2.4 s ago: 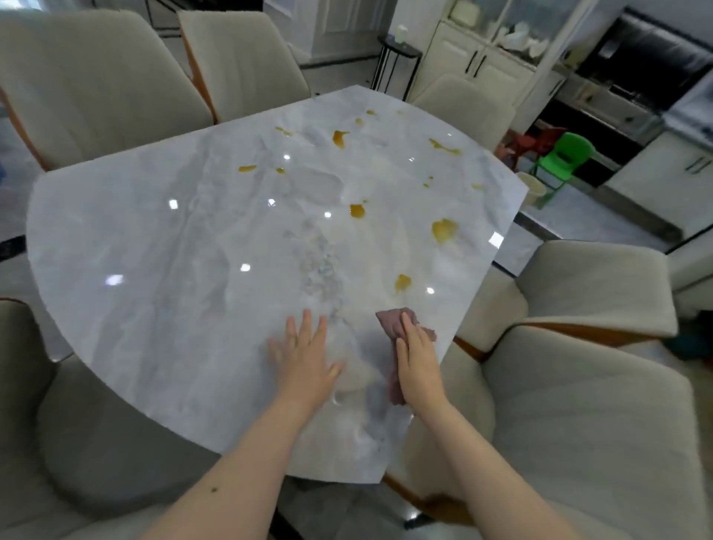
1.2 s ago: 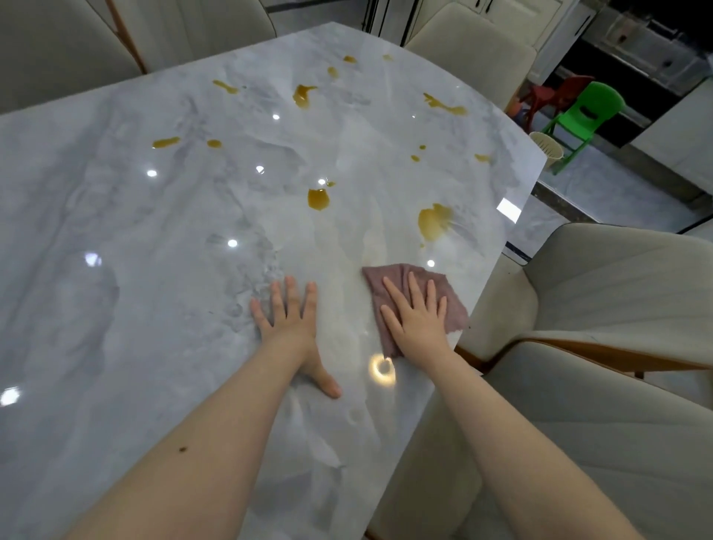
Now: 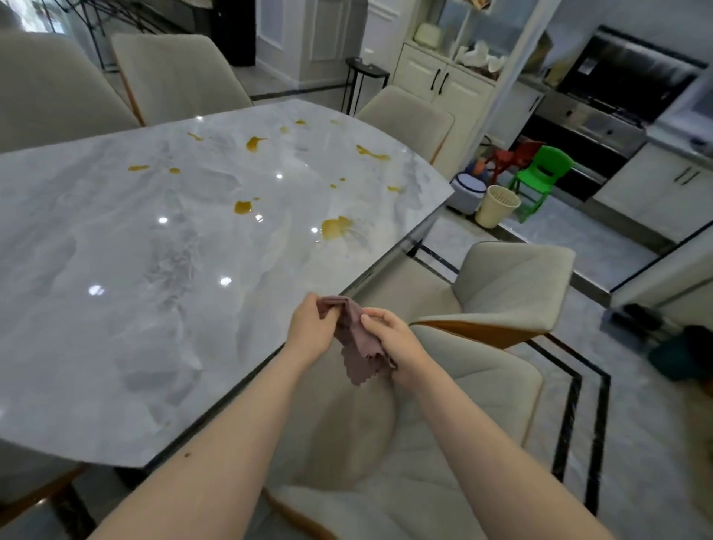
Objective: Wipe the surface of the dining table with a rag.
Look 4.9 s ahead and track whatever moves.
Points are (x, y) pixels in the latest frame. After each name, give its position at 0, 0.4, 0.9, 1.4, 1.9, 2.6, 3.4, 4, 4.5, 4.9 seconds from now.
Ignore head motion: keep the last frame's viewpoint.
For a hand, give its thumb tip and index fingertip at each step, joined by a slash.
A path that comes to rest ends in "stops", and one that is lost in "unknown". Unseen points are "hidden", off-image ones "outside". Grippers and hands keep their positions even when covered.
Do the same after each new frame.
mauve cleaning rag: (356, 340) (473, 325) (622, 310) (608, 243) (600, 204) (499, 163) (421, 179) (386, 189) (383, 187) (396, 187)
left hand: (335, 306)/(331, 307) (460, 283)/(453, 286) (612, 272)/(603, 269) (601, 213)/(597, 215) (592, 181)/(588, 185) (486, 150)/(485, 152) (413, 203)/(404, 206) (400, 209)/(391, 218) (403, 208)/(391, 219) (394, 217)/(384, 223)
right hand: (359, 319)/(357, 317) (478, 303)/(470, 301) (636, 292)/(617, 289) (616, 229)/(600, 233) (602, 194)/(596, 196) (498, 153)/(492, 156) (429, 182)/(407, 187) (392, 196)/(374, 197) (389, 194)/(367, 195) (404, 198)/(385, 199)

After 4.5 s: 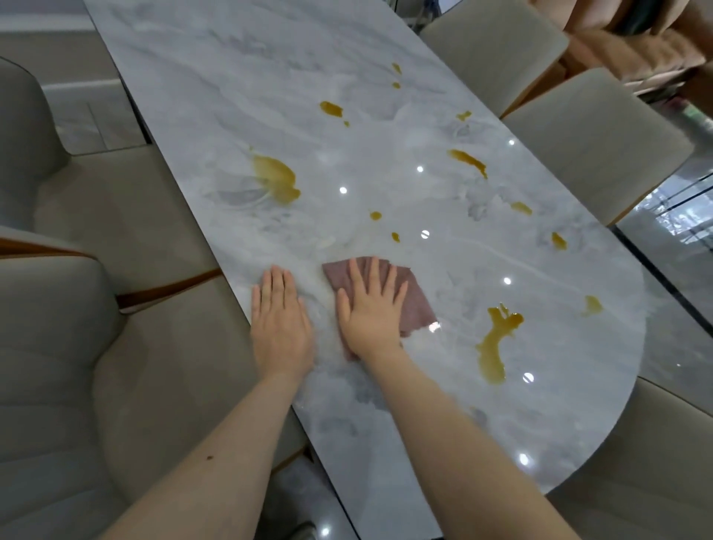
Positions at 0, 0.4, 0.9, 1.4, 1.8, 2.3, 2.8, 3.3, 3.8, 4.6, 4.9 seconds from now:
mauve cleaning rag: (377, 301) (360, 313) (331, 197) (293, 197) (276, 170) (282, 168) (312, 190) (303, 179) (332, 209) (299, 233) (402, 275)
left hand: (296, 299)/(280, 274) (258, 250)/(255, 234) (197, 179)/(165, 164) (197, 179)/(166, 162) (194, 178)/(165, 161) (195, 179)/(166, 163) (197, 205)/(171, 191) (194, 207)/(172, 188) (193, 208)/(171, 189) (214, 225)/(187, 213) (318, 235)/(308, 218)
right hand: (341, 289)/(354, 261) (323, 314)/(329, 277) (293, 191)/(312, 167) (265, 207)/(255, 183) (243, 171)/(240, 148) (252, 168)/(249, 146) (279, 186)/(281, 163) (270, 176)/(270, 155) (303, 202)/(302, 181) (268, 231)/(264, 208) (380, 273)/(375, 246)

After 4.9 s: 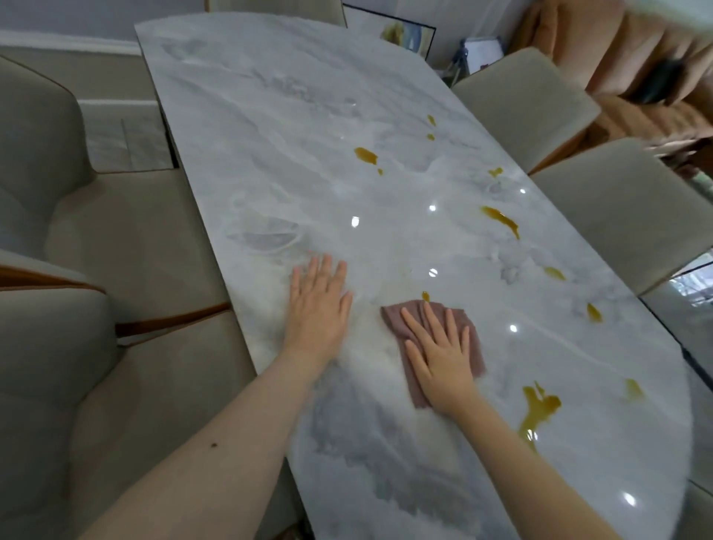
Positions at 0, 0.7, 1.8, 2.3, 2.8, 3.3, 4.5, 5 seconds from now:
mauve cleaning rag: (435, 345) (462, 285) (465, 407) (526, 424) (559, 394) (563, 402) (577, 528) (547, 421)
left hand: (348, 293)/(337, 271) (352, 294)/(347, 267) (393, 316)/(385, 300) (467, 384)/(457, 359) (466, 378)/(457, 352) (464, 377)/(457, 352) (444, 438)/(439, 405) (396, 376)/(385, 340)
right hand: (410, 341)/(406, 307) (438, 272)/(441, 251) (442, 397)/(440, 367) (504, 405)/(505, 374) (534, 369)/(546, 348) (540, 378)/(550, 356) (555, 492)/(562, 456) (514, 391)/(531, 367)

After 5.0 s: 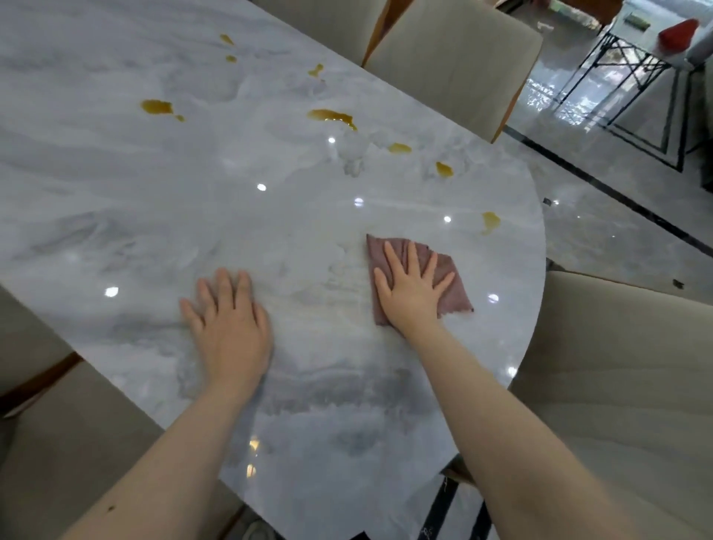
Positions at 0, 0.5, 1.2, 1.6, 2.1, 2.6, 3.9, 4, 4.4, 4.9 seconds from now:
mauve cleaning rag: (414, 281) (345, 349) (396, 407) (448, 353) (562, 339) (700, 322) (638, 176) (620, 175) (551, 185) (510, 219)
left hand: (254, 309)/(238, 282) (259, 347)/(208, 303) (280, 398)/(230, 325) (352, 396)/(325, 326) (517, 342)/(492, 300) (684, 311)/(667, 293) (626, 167)/(619, 169) (611, 170)/(601, 173) (547, 194)/(540, 196) (508, 250)/(487, 257)
right hand: (379, 269)/(388, 242) (309, 367)/(303, 325) (370, 404)/(363, 364) (454, 331)/(441, 299) (598, 316)/(559, 304) outside/(668, 291) (646, 162)/(623, 163) (627, 161)/(609, 160) (550, 165)/(532, 166) (522, 212)/(494, 225)

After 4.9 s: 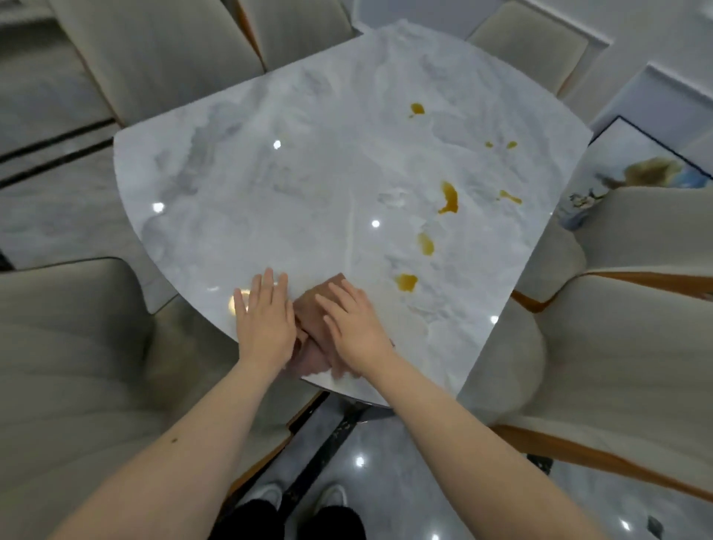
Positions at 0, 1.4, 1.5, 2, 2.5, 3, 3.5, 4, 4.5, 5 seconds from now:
mauve cleaning rag: (332, 328) (403, 350) (428, 338) (413, 317) (400, 290) (400, 244) (392, 247) (418, 341) (469, 287) (468, 220)
left hand: (284, 301)/(279, 279) (275, 290)/(273, 268) (316, 290)/(315, 270) (361, 262)/(354, 245) (357, 259)/(351, 244) (354, 255)/(348, 238) (304, 274)/(296, 257) (320, 290)/(314, 276) (415, 269)/(402, 240) (445, 244)/(404, 190)
right hand: (325, 313)/(320, 298) (382, 354)/(381, 322) (405, 340)/(410, 308) (390, 322)/(390, 291) (374, 295)/(378, 267) (379, 243)/(388, 220) (367, 245)/(379, 220) (394, 349)/(396, 315) (450, 284)/(454, 260) (448, 216)/(452, 198)

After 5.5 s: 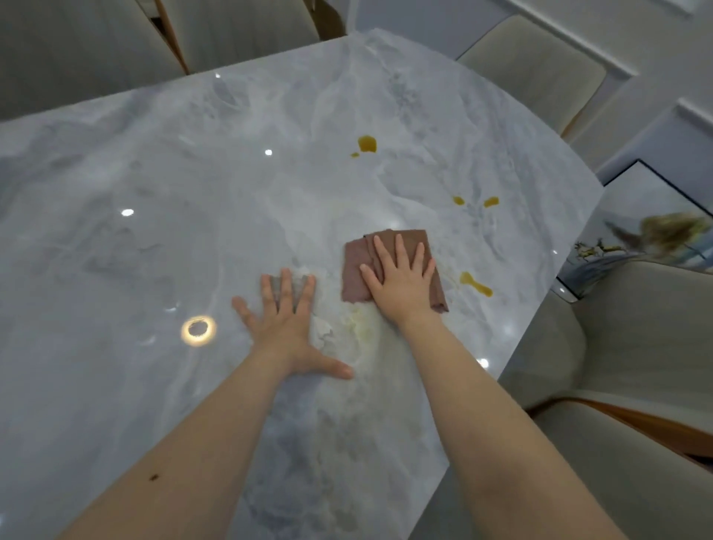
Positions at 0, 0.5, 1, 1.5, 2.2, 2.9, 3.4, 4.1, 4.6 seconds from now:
mauve cleaning rag: (393, 269) (403, 276) (397, 310) (376, 250) (340, 248) (341, 390) (350, 368) (605, 493) outside
left hand: (352, 373)/(307, 272) (354, 372)/(307, 271) (341, 375)/(298, 270) (335, 372)/(279, 273) (333, 370)/(277, 272) (331, 443)/(269, 321) (328, 440)/(266, 323) (526, 465)/(506, 424) outside
right hand: (363, 267)/(377, 238) (377, 271)/(386, 243) (400, 293)/(396, 258) (365, 252)/(363, 227) (325, 252)/(322, 225) (326, 410)/(314, 367) (339, 377)/(327, 338) (615, 479)/(605, 432) outside

